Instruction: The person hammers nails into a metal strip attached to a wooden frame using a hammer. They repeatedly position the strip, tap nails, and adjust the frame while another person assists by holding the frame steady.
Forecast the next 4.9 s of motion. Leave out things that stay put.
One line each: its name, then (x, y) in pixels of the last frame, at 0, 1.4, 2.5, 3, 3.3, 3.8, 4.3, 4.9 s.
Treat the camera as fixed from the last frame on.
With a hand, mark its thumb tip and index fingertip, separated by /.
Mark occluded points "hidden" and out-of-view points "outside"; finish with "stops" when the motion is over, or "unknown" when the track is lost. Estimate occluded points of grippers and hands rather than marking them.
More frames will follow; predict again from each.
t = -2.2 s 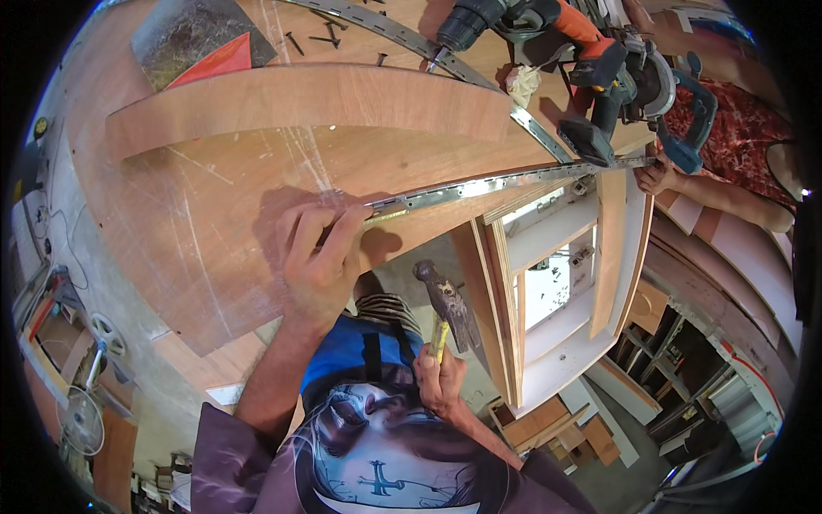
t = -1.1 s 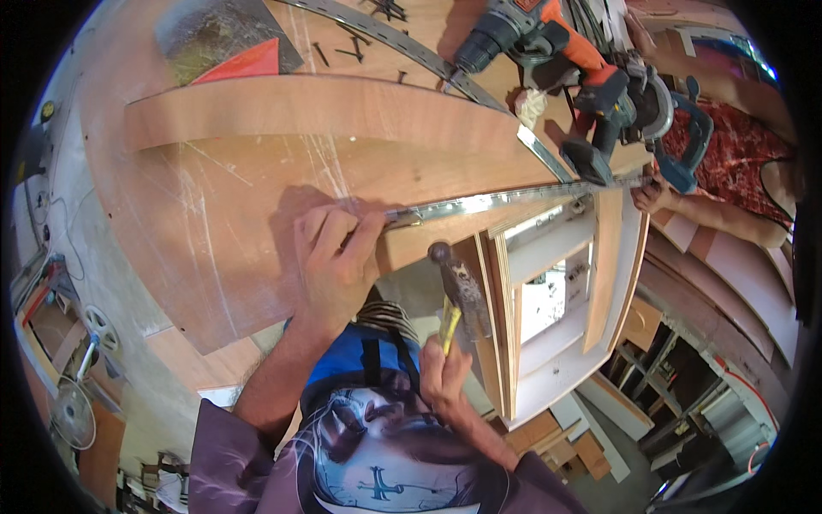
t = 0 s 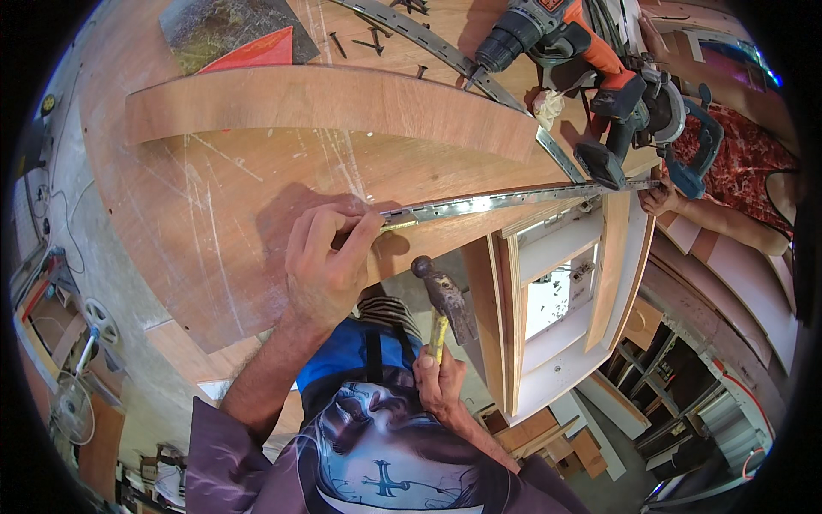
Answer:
claw hammer with yellow and black handle: (441, 332) (546, 425) (438, 321) (443, 325) (475, 338) (412, 348) (366, 307) (301, 242)
long silver piano hinge strip: (520, 197) (522, 196) (518, 197) (517, 198) (518, 196) (512, 197) (561, 193) (560, 194)
small flat brass bar: (396, 226) (396, 222) (378, 230) (379, 225) (380, 225) (356, 225) (288, 195) (208, 161)
left hand: (357, 236)/(377, 213) (359, 232)/(376, 212) (339, 242)/(360, 210) (342, 237)/(362, 210) (344, 243)/(362, 212) (324, 239)/(335, 215) (332, 197)/(347, 148) (449, 230)/(461, 206)
right hand: (419, 354)/(419, 359) (444, 391)/(441, 380) (417, 347)/(418, 352) (415, 348)/(414, 349) (432, 366)/(427, 370) (400, 368)/(414, 354) (316, 279)/(320, 247) (613, 188)/(602, 167)

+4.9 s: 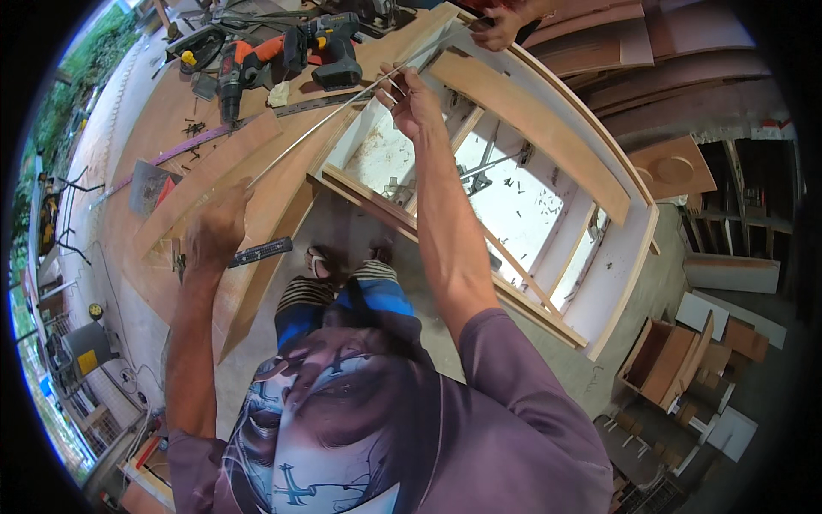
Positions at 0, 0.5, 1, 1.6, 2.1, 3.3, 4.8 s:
long silver piano hinge strip: (327, 120) (296, 131) (323, 141) (301, 155) (228, 187) (213, 193) (224, 164)
left hand: (242, 198)/(245, 184) (151, 278)/(147, 281) (172, 287)/(168, 287) (124, 277)/(115, 278) (102, 279)/(89, 280) (172, 183)/(150, 210) (146, 188)/(133, 210)
right hand: (410, 69)/(394, 68) (406, 63)/(410, 59) (430, 81)/(441, 73) (456, 102)/(464, 96) (446, 102)/(458, 96) (171, 168)/(212, 222) (203, 77)/(234, 140)

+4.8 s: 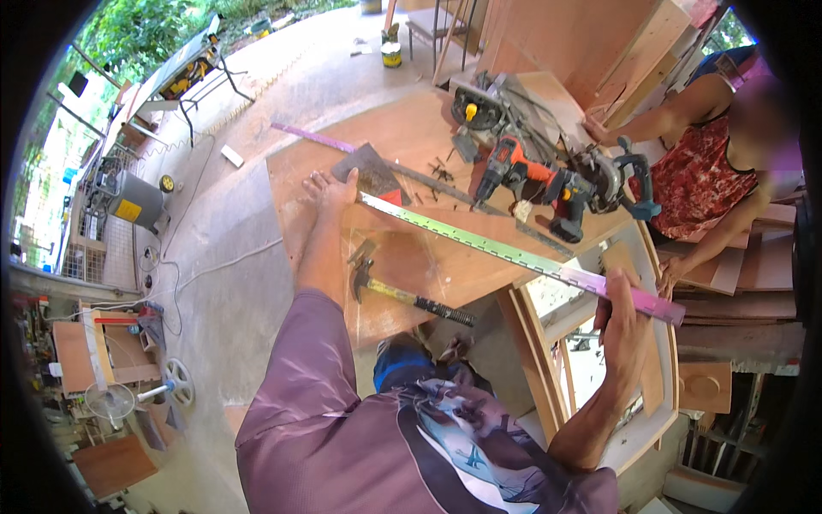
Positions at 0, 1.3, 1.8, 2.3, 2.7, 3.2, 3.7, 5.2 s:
long silver piano hinge strip: (495, 248) (380, 305) (368, 327) (436, 255) (430, 260) (411, 253) (393, 260) (491, 95)
left hand: (351, 167)/(317, 169) (274, 181)/(274, 175) (277, 176)/(283, 170) (370, 212)/(368, 204) (381, 224)/(370, 211) (429, 261)/(456, 254) (414, 277)/(437, 276) (393, 132)/(410, 116)
right hand: (619, 270)/(602, 304) (563, 460)/(588, 459) (576, 455)/(593, 444) (547, 326)/(535, 338) (540, 328)/(537, 338) (537, 333)/(581, 318) (519, 351)/(551, 360) (596, 206)/(618, 183)

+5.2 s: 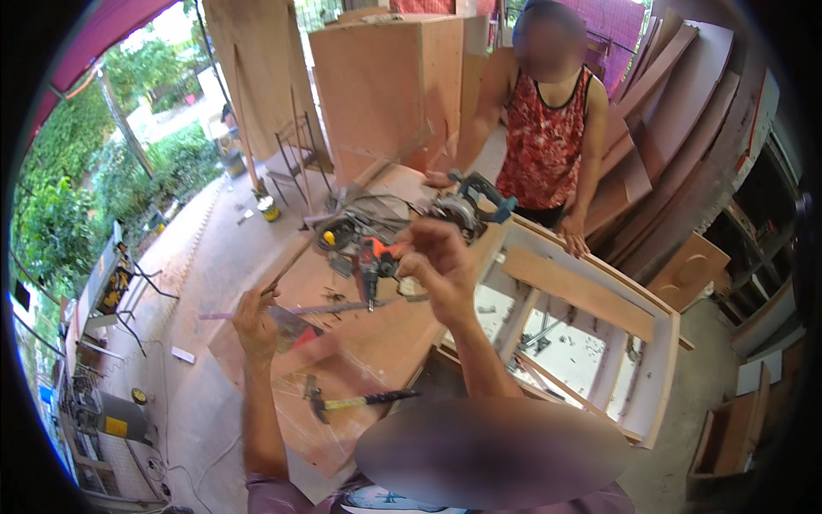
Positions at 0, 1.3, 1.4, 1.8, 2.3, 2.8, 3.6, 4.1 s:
claw hammer with yellow and black handle: (356, 402) (356, 402) (356, 402) (356, 402) (356, 402) (358, 407) (376, 427) (486, 351)
long silver piano hinge strip: (327, 221) (259, 381) (254, 389) (304, 367) (365, 389) (379, 380) (367, 372) (367, 372)
small flat brass bar: (310, 384) (310, 384) (310, 384) (310, 384) (310, 384) (310, 384) (314, 392) (358, 372)
left hand: (265, 294)/(269, 278) (181, 376)/(181, 371) (186, 379)/(187, 373) (225, 398)/(229, 394) (309, 404)/(310, 416) (334, 426)/(320, 424) (318, 404)/(304, 406) (356, 383)/(352, 372)
right hand: (397, 263)/(408, 234) (344, 364)/(360, 353) (339, 368)/(362, 359) (415, 304)/(420, 309) (464, 303)/(467, 316) (479, 296)/(482, 307) (412, 440)/(409, 425) (470, 374)/(475, 377)

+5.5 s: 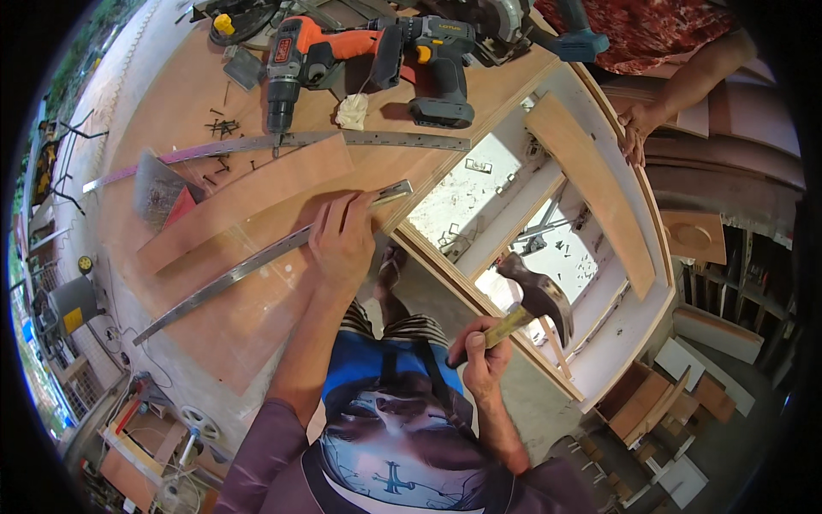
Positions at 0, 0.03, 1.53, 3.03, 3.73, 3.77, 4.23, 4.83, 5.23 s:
claw hammer with yellow and black handle: (510, 323) (507, 320) (456, 279) (541, 358) (544, 354) (544, 351) (507, 317) (446, 256) (452, 274)
long silver piano hinge strip: (267, 254) (268, 255) (294, 277) (253, 246) (242, 260) (243, 265) (281, 276) (296, 272) (293, 272)
small flat brass bar: (388, 197) (387, 197) (393, 192) (362, 201) (372, 201) (376, 201) (394, 194) stops
left hand: (364, 210)/(369, 196) (365, 209)/(371, 194) (374, 216)/(381, 193) (327, 209)/(322, 200) (340, 214)/(339, 208) (339, 214)/(340, 208) (370, 213)/(379, 197) (379, 212)/(382, 194) (378, 214)/(383, 192)
right hand: (470, 331)/(461, 335) (471, 330)/(462, 334) (439, 298)/(434, 305) (541, 362)/(516, 355) (546, 359)/(522, 354) (547, 357)/(522, 351) (492, 329)/(475, 343) (432, 283)/(426, 301) (436, 293)/(429, 315)

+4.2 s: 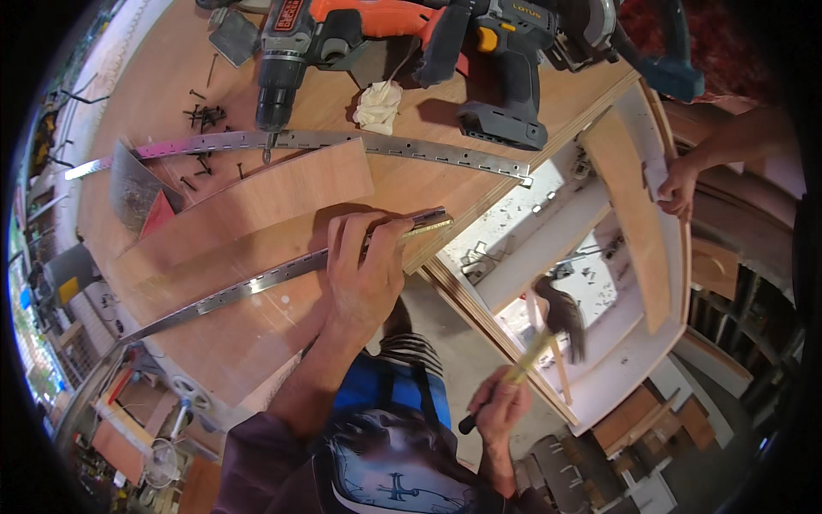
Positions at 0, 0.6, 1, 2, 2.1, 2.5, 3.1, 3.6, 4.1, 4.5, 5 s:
claw hammer with yellow and black handle: (527, 360) (472, 297) (478, 321) (461, 348) (463, 337) (566, 508) (444, 372) (447, 341) outside (443, 376) (428, 367)
long silver piano hinge strip: (280, 274) (277, 274) (278, 273) (274, 275) (274, 276) (272, 277) (268, 278) stops
small flat brass bar: (425, 227) (425, 227) (431, 225) (413, 234) (413, 234) (414, 231) (390, 243) (395, 239) (397, 237) (386, 248) (378, 246)
left hand: (390, 239)/(403, 223) (400, 237)/(407, 219) (399, 240)/(409, 217) (383, 246)/(391, 228) (383, 246)/(390, 227) (381, 249)/(391, 225) (365, 254)/(367, 236) (364, 251)/(370, 231) (367, 254)/(372, 233) (359, 257)/(364, 241) (352, 261)/(354, 242)
right hand: (511, 380)/(489, 386) (457, 335)/(445, 345) (463, 354)/(447, 364) (443, 378)/(430, 388) (441, 366)/(430, 376) (445, 423)/(446, 426) (429, 396)/(422, 405) (427, 370)/(418, 377) (417, 429)/(430, 415) (424, 395)/(415, 402) (409, 388)/(407, 400)

